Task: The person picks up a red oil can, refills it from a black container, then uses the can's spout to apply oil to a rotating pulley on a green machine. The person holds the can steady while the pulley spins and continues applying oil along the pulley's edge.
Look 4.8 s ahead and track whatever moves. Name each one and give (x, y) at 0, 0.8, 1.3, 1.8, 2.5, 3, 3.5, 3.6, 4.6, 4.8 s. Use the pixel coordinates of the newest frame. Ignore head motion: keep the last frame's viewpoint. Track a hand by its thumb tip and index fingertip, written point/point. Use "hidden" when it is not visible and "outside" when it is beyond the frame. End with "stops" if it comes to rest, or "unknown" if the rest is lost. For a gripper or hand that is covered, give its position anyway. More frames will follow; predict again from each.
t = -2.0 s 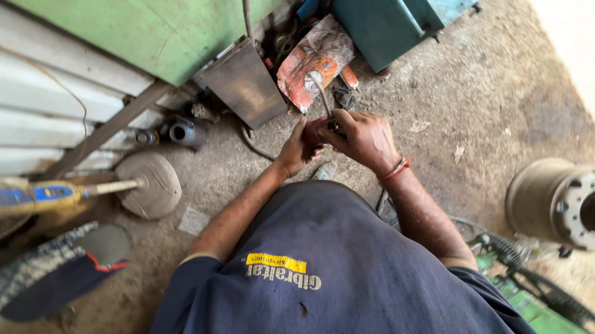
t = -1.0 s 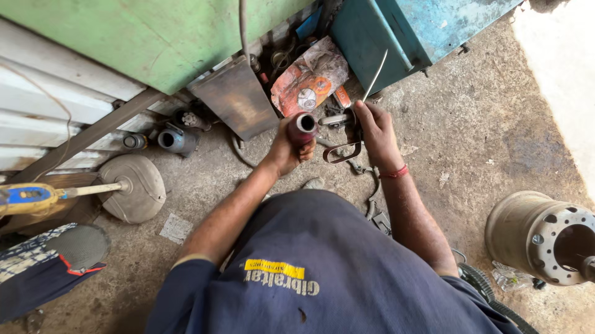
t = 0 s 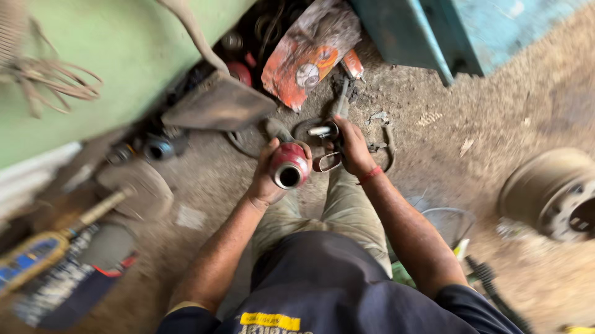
red oil can body: (290, 166) (294, 144) (298, 149) (303, 147) (295, 147) (309, 152) (401, 209) (425, 211) outside outside
oil can pump top with spout and handle: (330, 133) (291, 122) (291, 127) (296, 124) (288, 125) (309, 125) (423, 229) (439, 246) outside outside
worn orange printed sheet: (311, 54) (306, 50) (320, 80) (318, 74) (312, 68) (312, 68) (312, 68) (312, 68) hidden hidden
black open oil container: hidden hidden (295, 11) (295, 11) (299, 10) (347, 34) (543, 203) (586, 233) outside outside
left hand: (272, 138)/(304, 150) (282, 134)/(301, 134) (286, 137)/(304, 144) (292, 134)/(309, 142) (282, 137)/(299, 142) (294, 135)/(316, 141) (399, 180)/(421, 201) (426, 184)/(444, 205) outside outside
right hand: (339, 117)/(327, 128) (307, 30)/(295, 5) (330, 73)/(323, 74) (323, 62)/(324, 53) (309, 15)/(313, 16) (358, 55)/(358, 24) (522, 199)/(551, 179) (552, 224)/(587, 207) outside outside

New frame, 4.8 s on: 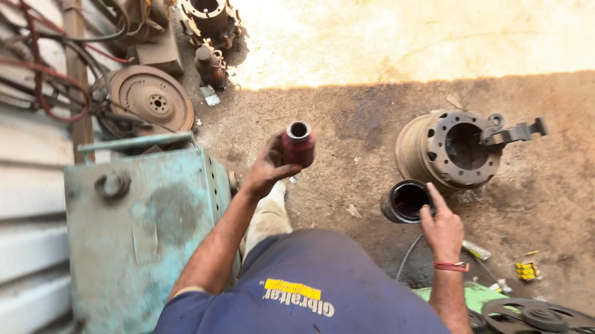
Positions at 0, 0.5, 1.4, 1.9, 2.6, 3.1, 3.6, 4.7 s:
red oil can body: (297, 146) (335, 10) outside outside outside outside outside outside
oil can pump top with spout and handle: (288, 169) outside outside outside outside outside outside outside
black open oil container: (407, 201) (421, 4) outside outside outside outside outside outside
left hand: (298, 169)/(294, 132) (332, 29)/(334, 0) outside outside outside outside outside outside
right hand: (426, 205)/(432, 181) (438, 39)/(443, 10) outside outside outside outside outside outside

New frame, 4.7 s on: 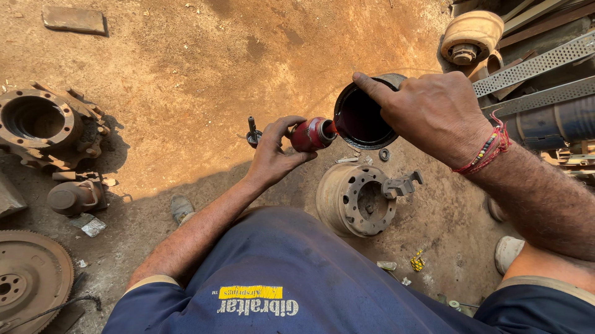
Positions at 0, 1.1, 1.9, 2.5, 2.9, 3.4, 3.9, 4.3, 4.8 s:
red oil can body: (312, 135) (299, 138) (282, 161) (343, 271) outside outside outside outside outside
oil can pump top with spout and handle: (254, 136) (251, 139) (260, 196) (319, 290) outside outside outside outside outside
black open oil container: (367, 114) (346, 139) (278, 322) outside outside outside outside outside outside
left hand: (316, 158)/(305, 123) (304, 162)/(292, 127) (285, 184)/(280, 149) (330, 287)/(346, 267) outside outside outside outside outside
right hand: (387, 102)/(358, 72) (366, 139)/(369, 107) (335, 243)/(344, 246) outside outside outside outside outside outside

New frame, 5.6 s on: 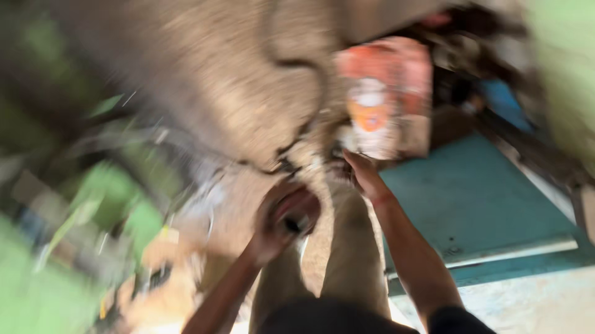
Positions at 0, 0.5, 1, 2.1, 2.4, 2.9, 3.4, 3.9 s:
red oil can body: (296, 213) outside outside outside outside outside outside outside
oil can pump top with spout and handle: (287, 167) outside outside outside outside outside outside outside
left hand: (308, 227)/(292, 188) outside outside outside outside outside outside outside
right hand: (345, 149)/(336, 151) outside outside outside outside outside outside outside

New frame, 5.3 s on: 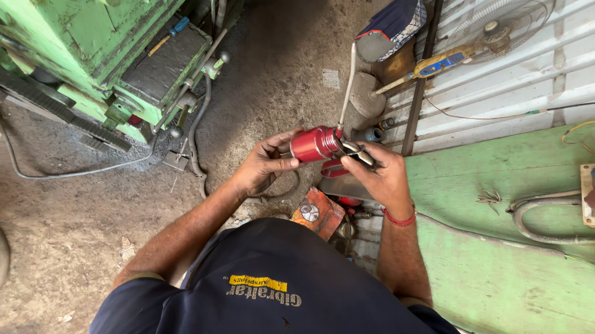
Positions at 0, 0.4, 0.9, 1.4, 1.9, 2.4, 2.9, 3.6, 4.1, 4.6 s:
red oil can body: (314, 145) (305, 154) (311, 146) (303, 153) (298, 155) (295, 153) (293, 142) (266, 138) (256, 118) (253, 29)
oil can pump top with spout and handle: (346, 144) (337, 152) (343, 144) (332, 146) (325, 149) (320, 146) (320, 138) (293, 134) (278, 114) (263, 19)
left hand: (291, 161)/(298, 133) (276, 145)/(296, 147) (272, 136)/(297, 137) (277, 156)/(295, 148) (270, 144)/(293, 150) (274, 151)/(292, 151) (276, 152)/(282, 143) (246, 145)/(260, 136) (234, 125)/(256, 112) (235, 27)/(231, 29)
right hand: (345, 160)/(348, 146) (337, 166)/(340, 152) (341, 158)/(345, 145) (333, 159)/(337, 146) (329, 162)/(332, 149) (321, 158)/(323, 147) (318, 150)/(320, 146) (297, 149)/(300, 136) (290, 136)/(285, 143) (288, 32)/(288, 50)

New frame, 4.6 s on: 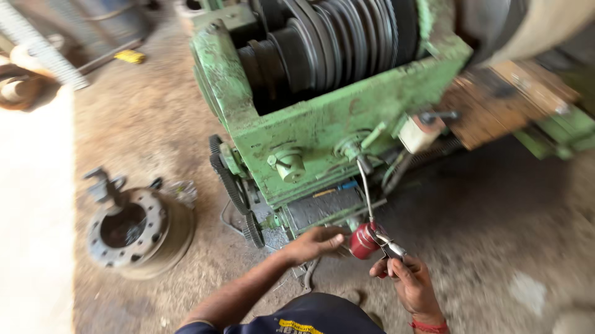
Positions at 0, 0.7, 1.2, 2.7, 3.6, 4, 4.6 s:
red oil can body: (365, 240) (338, 161) (329, 150) (323, 147) (322, 149) (322, 151) (359, 172)
oil can pump top with spout and handle: (379, 238) (345, 152) (333, 146) (324, 145) (324, 146) (323, 147) (363, 169)
left hand: (342, 238)/(350, 229) (246, 110)/(243, 101) (247, 118)/(244, 108) (250, 117)/(250, 114) stops
right hand: (397, 261)/(393, 274) (368, 154)/(363, 178) (350, 146)/(346, 167) (335, 148)/(332, 170) (335, 150)/(332, 173) (335, 153)/(330, 171) (382, 170)/(383, 188)

